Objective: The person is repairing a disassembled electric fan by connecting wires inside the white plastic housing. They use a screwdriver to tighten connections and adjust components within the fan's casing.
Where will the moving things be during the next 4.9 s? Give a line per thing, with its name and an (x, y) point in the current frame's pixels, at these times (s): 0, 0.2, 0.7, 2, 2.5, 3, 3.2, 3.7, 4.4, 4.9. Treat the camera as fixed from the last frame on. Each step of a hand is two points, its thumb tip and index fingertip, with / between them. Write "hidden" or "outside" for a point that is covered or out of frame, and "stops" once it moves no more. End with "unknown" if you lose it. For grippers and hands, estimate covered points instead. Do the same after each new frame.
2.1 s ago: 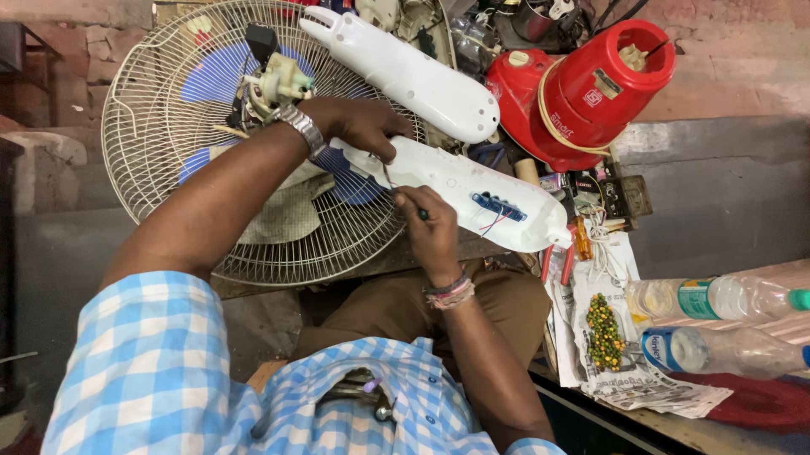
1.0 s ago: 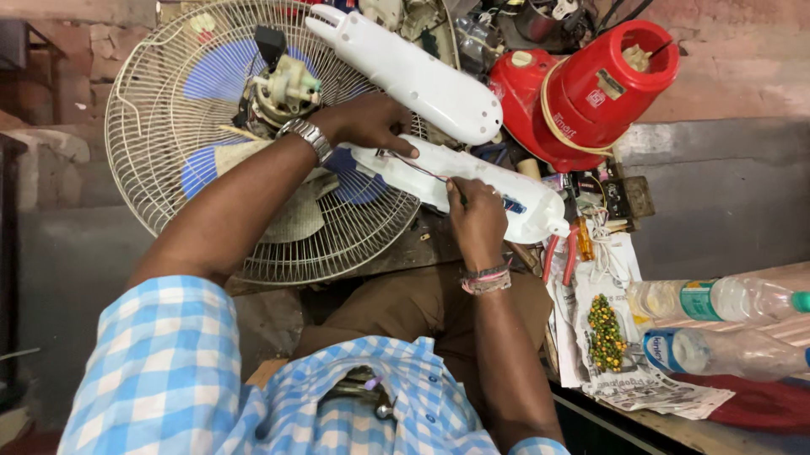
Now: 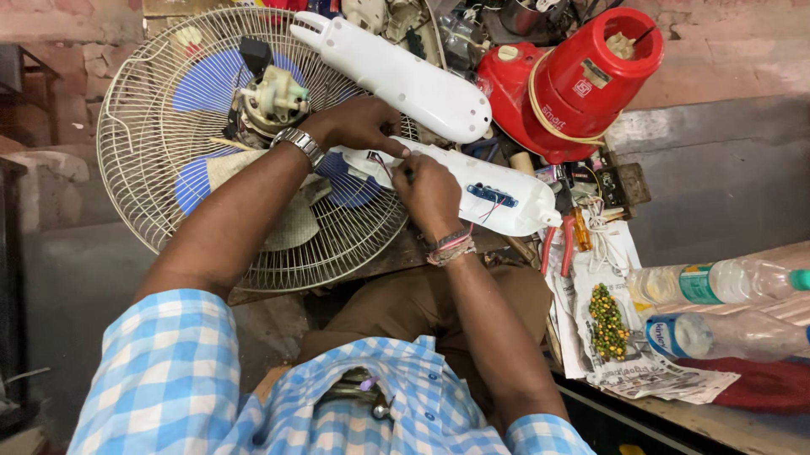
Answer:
green-handled screwdriver: (408, 174) (412, 182) (403, 184) (401, 179) (405, 190) (435, 173) (447, 152) (486, 207) (421, 207) (434, 193)
white fan housing half with blue switch board: (456, 187) (458, 187) (455, 186) (461, 180) (459, 181) (471, 177) (466, 182) (455, 184) (448, 181) (447, 162)
beige sleeved wire bundle: (382, 162) (383, 163) (379, 162) (372, 155) (375, 157) (391, 151) (411, 143) (401, 170) (384, 158) (384, 158)
dirty off-white rag: (281, 211) (281, 211) (281, 211) (281, 211) (281, 211) (281, 211) (281, 211) (281, 211) (284, 187) (307, 230)
left hand: (403, 159)/(386, 144) (403, 162)/(384, 147) (405, 156)/(396, 146) (408, 141)/(390, 137) (417, 143)/(391, 141) (409, 138)/(386, 139) (407, 142)/(391, 136) (410, 156)/(383, 138) (291, 198)/(264, 153) (321, 217)/(302, 212)
right hand: (393, 172)/(402, 173) (396, 180)/(405, 178) (381, 181)/(399, 166) (389, 174)/(385, 171) (394, 189)/(389, 183) (418, 163)/(406, 163) (445, 151)/(433, 154) (483, 209)/(486, 203) (408, 214)/(430, 144) (431, 192)/(424, 121)

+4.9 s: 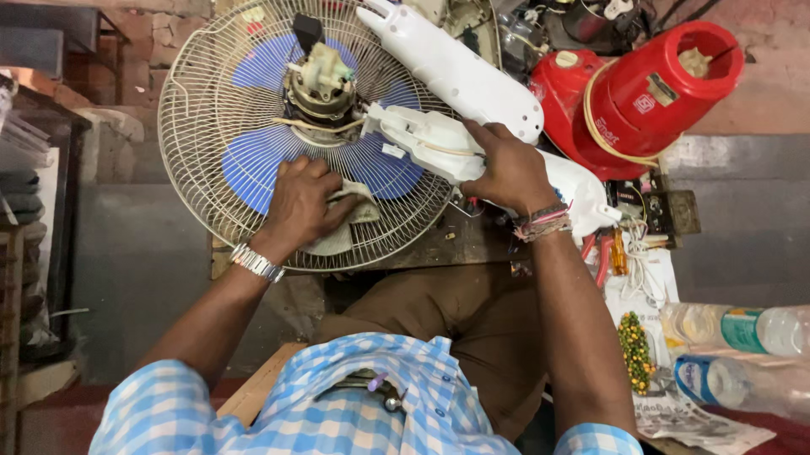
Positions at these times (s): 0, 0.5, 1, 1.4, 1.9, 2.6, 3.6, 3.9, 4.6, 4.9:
green-handled screwdriver: (468, 195) hidden hidden hidden hidden (774, 451) outside outside outside (631, 215)
dirty off-white rag: (339, 215) (318, 166) (318, 163) (331, 171) (351, 181) (325, 157) (320, 166) (319, 163) (312, 161) (312, 162)
left hand: (353, 203)/(335, 196) (301, 142)/(266, 104) (303, 127)/(288, 116) (308, 123)/(299, 123) (337, 166)/(321, 151) (359, 183)/(343, 162) (373, 202)/(364, 180) (367, 199)/(358, 178) (355, 190)/(343, 167) (353, 193)/(343, 168)
right hand: (466, 193)/(469, 120) (468, 196)/(469, 119) (456, 161)/(451, 146) (455, 157)/(453, 149) (489, 175)/(478, 161) outside outside outside outside (618, 203)/(649, 178)

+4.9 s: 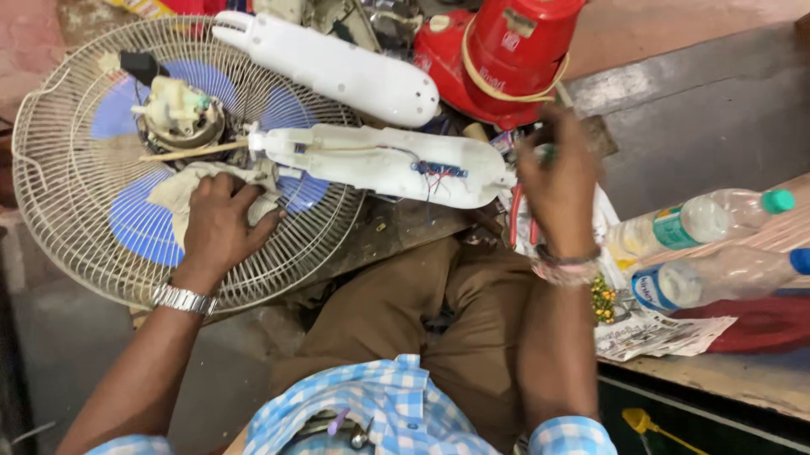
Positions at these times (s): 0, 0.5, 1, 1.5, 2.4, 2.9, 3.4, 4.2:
green-handled screwdriver: (542, 153) (521, 144) (507, 158) (507, 158) hidden hidden hidden hidden
dirty off-white rag: (209, 195) (196, 196) (191, 203) (195, 199) (203, 201) stops
left hand: (278, 215)/(260, 194) (268, 220)/(247, 200) (258, 221)/(234, 208) (261, 219)/(237, 204) (378, 177)/(391, 161) (390, 125)/(394, 116) (326, 85)/(329, 75) (397, 139)/(396, 130)
right hand: (525, 145)/(542, 112) (523, 152)/(530, 139) (558, 180)/(564, 177) (524, 181)/(533, 182) (473, 164)/(476, 153) (475, 170)/(480, 158) (475, 177)/(478, 164) (484, 161)/(469, 158)

